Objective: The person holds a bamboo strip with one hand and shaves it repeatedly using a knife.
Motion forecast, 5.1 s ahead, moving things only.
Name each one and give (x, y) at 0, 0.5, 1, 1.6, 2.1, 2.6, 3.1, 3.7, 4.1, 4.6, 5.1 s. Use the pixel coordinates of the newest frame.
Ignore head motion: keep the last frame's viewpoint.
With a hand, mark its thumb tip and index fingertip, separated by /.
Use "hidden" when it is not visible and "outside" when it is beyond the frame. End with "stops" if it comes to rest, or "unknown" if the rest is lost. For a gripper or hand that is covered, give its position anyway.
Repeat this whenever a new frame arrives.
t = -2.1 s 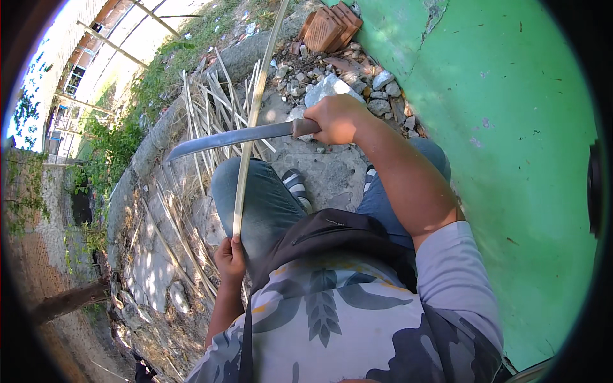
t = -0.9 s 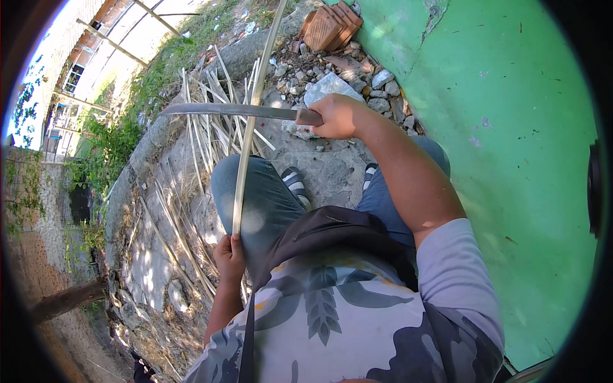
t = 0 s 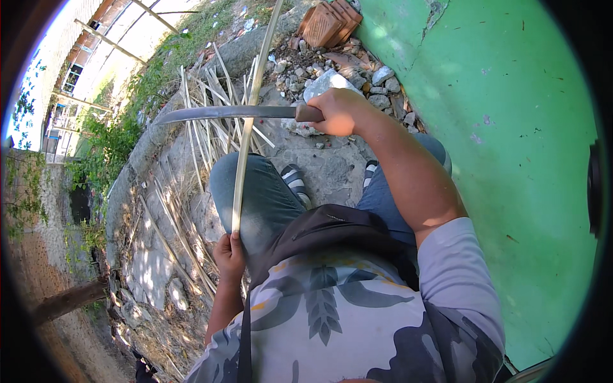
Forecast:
long knife with wooden handle: (241, 111) (236, 128) (238, 130) (247, 105) (241, 138) (235, 148) (237, 103) (251, 85) (241, 123) (238, 114) (238, 114)
right hand: (317, 126)/(316, 117) (314, 125)/(311, 117) (318, 130)/(314, 123) (323, 119)/(322, 114) (317, 132)/(316, 122) (312, 137)/(310, 129) (313, 124)/(314, 117) (315, 121)/(317, 112) (313, 129)/(316, 119) stops

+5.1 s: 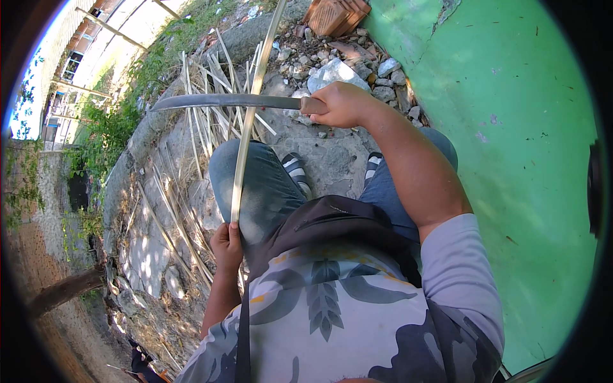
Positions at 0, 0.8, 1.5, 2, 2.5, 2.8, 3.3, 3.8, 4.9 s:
long knife with wooden handle: (240, 100) (240, 99) (243, 96) (238, 126) (238, 127) (263, 57) (242, 98) (223, 128) (234, 104)
long pale bamboo strip: (251, 109) (250, 110) (253, 113) (251, 111) (253, 109) (256, 99) (252, 91) (251, 90) (257, 97)
right hand: (313, 120)/(317, 110) (312, 121)/(315, 110) (321, 111)/(320, 104) (315, 125)/(316, 118) (313, 128)/(315, 120) (319, 98)/(327, 92) (312, 121)/(318, 109) (294, 137)/(311, 119) (298, 121)/(312, 105)

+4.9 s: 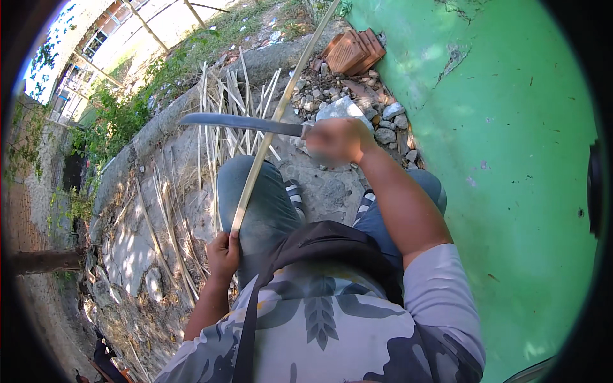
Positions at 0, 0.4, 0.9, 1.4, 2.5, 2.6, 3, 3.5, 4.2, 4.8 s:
long knife with wooden handle: (254, 124) (244, 138) (255, 110) (270, 82) (283, 95) (266, 102) (285, 94) (261, 131) (294, 85) (280, 100)
long pale bamboo strip: (274, 122) (276, 124) (275, 121) (272, 118) (289, 135) (287, 132) (288, 133) (281, 137) stops
left hand: (235, 232)/(232, 245) (236, 233)/(234, 247) (235, 236)/(234, 250) (240, 241)/(233, 251) (238, 246)/(234, 260) stops
right hand: (309, 150)/(322, 138) (304, 152)/(322, 141) (310, 144)/(328, 135) (315, 125)/(337, 123) (321, 129)/(338, 125) (318, 133)/(335, 129) (322, 128)/(342, 128) (326, 143)/(333, 135) (336, 129)/(338, 123) (330, 139)/(334, 134)

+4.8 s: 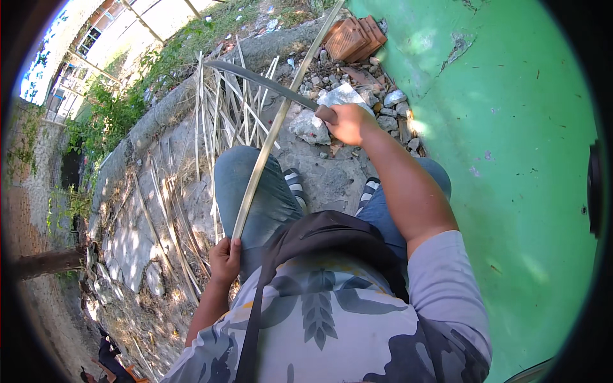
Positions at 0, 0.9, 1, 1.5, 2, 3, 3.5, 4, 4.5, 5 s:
long knife with wooden handle: (275, 86) (238, 136) (248, 138) (239, 128) (252, 94) (257, 106) (248, 120) (246, 118) (244, 129) (241, 129)
long pale bamboo strip: (278, 123) (262, 128) (268, 128) (263, 126) (266, 124) (269, 126) (264, 126) stops
right hand: (328, 124)/(333, 120) (318, 138)/(319, 130) (324, 138)/(323, 130) (319, 141)/(319, 130) (320, 133)/(322, 126) (325, 132)/(326, 126) (321, 135)/(323, 130) (320, 139)/(320, 135) stops

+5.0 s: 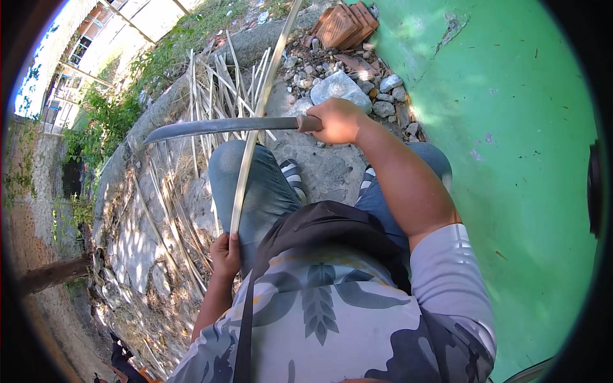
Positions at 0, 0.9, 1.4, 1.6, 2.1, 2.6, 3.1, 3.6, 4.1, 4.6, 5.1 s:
long knife with wooden handle: (235, 124) (233, 118) (240, 120) (231, 122) (238, 129) (240, 127) (244, 126) (241, 143) (235, 153) (229, 110) (250, 95)
right hand: (317, 131)/(316, 126) (312, 132)/(313, 127) (320, 132)/(319, 126) (315, 134)/(313, 127) (318, 133)/(318, 125) (320, 131)/(320, 124) (324, 126)/(323, 122) (319, 133)/(318, 127) (312, 138)/(311, 132) (312, 130)/(312, 125) (324, 122)/(325, 113)

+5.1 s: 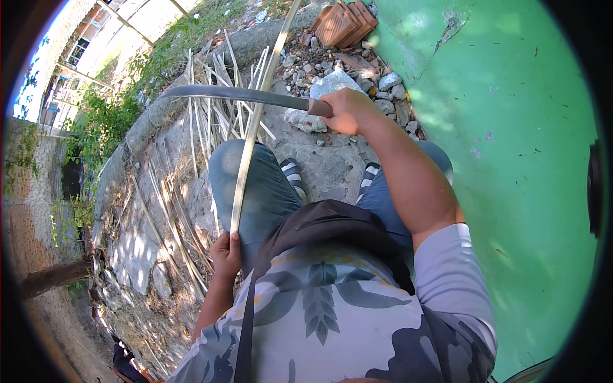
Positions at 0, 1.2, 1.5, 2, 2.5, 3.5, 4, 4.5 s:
long knife with wooden handle: (249, 95) (235, 134) (238, 130) (237, 126) (233, 126) (235, 152) (228, 134) (242, 114)
right hand: (324, 120)/(325, 112) (314, 133)/(315, 127) (318, 130)/(319, 124) (318, 130)/(318, 124) (315, 132)/(316, 126) (312, 139)/(310, 134) (309, 138)/(309, 132) (318, 127)/(319, 122)

